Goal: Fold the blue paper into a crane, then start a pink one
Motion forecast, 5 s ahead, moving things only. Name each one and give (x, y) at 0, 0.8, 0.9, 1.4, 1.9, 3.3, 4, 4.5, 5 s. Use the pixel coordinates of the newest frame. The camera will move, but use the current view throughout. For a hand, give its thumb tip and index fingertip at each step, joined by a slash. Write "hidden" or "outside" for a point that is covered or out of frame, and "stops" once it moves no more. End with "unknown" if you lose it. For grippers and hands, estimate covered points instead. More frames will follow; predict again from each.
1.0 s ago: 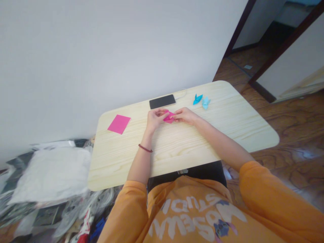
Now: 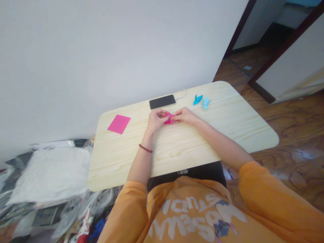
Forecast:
partly folded pink origami paper: (169, 119) (169, 120) (169, 120) (170, 120) (171, 118) stops
right hand: (170, 120)/(172, 120) (171, 120)/(172, 120) (171, 120)/(172, 120) (169, 118)/(171, 118) (170, 117)/(172, 115) (173, 109)/(171, 106) (172, 107)/(173, 107) stops

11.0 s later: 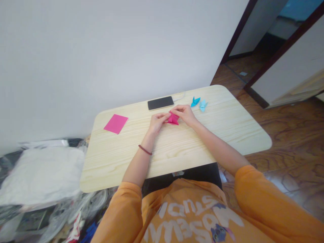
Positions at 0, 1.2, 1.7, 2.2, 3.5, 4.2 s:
left hand: (172, 114)/(170, 115) (172, 115)/(170, 116) (171, 115)/(169, 116) (171, 116)/(170, 116) (170, 116)/(169, 115) (169, 112)/(165, 110)

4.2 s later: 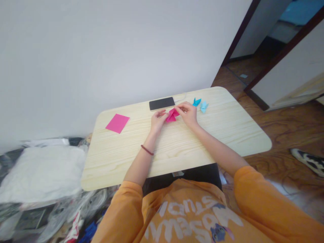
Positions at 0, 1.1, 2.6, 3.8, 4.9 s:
partly folded pink origami paper: (172, 115) (169, 112) (175, 108) (166, 111) (170, 113)
left hand: (170, 113)/(166, 111) (167, 110)/(166, 106) (165, 113)/(163, 111) (165, 114)/(161, 104) (168, 113)/(167, 111)
right hand: (175, 107)/(174, 109) (172, 111)/(166, 110) (177, 104)/(178, 107) (169, 115)/(169, 111) (173, 109)/(173, 109)

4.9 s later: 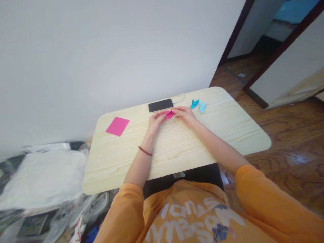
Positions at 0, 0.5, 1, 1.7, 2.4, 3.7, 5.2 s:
left hand: (167, 114)/(166, 112) (167, 114)/(167, 113) (172, 115)/(172, 114) (170, 114)/(171, 114) (170, 115)/(171, 114) (168, 113)/(168, 116) (174, 119)/(169, 113)

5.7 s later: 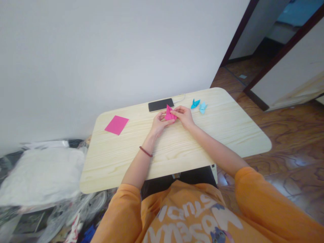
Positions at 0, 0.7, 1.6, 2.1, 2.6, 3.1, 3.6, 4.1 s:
left hand: (176, 120)/(169, 112) (176, 123)/(169, 112) (175, 119)/(170, 113) (174, 120)/(169, 113) (169, 117)/(164, 110) stops
right hand: (170, 111)/(174, 112) (170, 111)/(174, 111) (168, 113)/(174, 113) (168, 113)/(174, 113) (169, 113)/(173, 113) (168, 114)/(171, 114) (169, 112)/(172, 113) (175, 106)/(176, 108)

